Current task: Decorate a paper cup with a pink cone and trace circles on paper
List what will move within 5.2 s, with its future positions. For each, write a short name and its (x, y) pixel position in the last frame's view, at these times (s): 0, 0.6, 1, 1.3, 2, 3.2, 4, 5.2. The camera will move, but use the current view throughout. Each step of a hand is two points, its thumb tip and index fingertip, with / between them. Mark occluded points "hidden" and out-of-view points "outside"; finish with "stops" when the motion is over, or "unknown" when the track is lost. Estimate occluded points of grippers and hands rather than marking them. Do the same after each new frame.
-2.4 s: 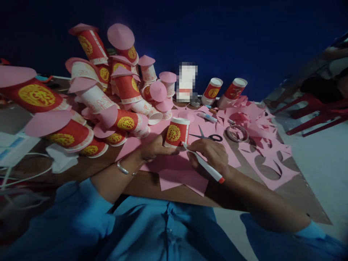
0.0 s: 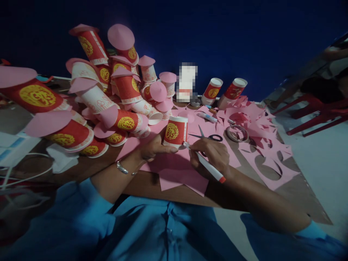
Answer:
right hand: (193, 148)/(190, 153) (191, 150)/(188, 154) (189, 151)/(188, 155) (191, 151)/(190, 150) (186, 155)/(185, 153) (188, 152)/(185, 152) stops

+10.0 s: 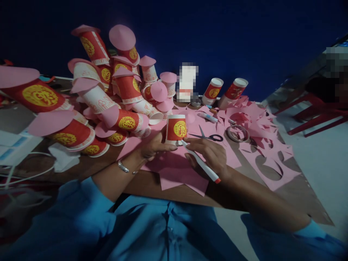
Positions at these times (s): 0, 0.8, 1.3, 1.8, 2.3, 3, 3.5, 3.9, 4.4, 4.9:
right hand: (186, 152)/(185, 149) (189, 153)/(187, 153) (188, 153)/(187, 153) (189, 154)/(186, 157) (188, 152)/(186, 153) stops

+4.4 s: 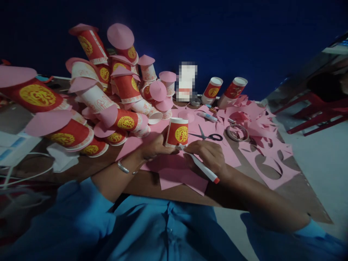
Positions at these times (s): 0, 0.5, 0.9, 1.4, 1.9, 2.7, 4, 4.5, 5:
right hand: (186, 153)/(185, 153) (187, 150)/(187, 153) (188, 148)/(187, 151) (189, 148)/(188, 153) (191, 148)/(188, 152) (189, 153)/(187, 154) stops

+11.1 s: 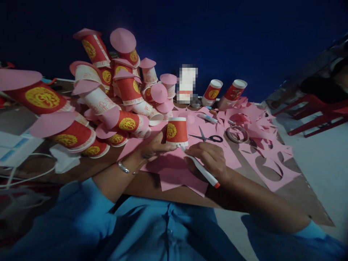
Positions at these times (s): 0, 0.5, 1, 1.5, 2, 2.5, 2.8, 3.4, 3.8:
left hand: (178, 148)/(179, 130) (180, 151)/(180, 130) (181, 152)/(181, 132) (179, 152)/(180, 131) (179, 152)/(180, 130) (180, 153)/(181, 130) stops

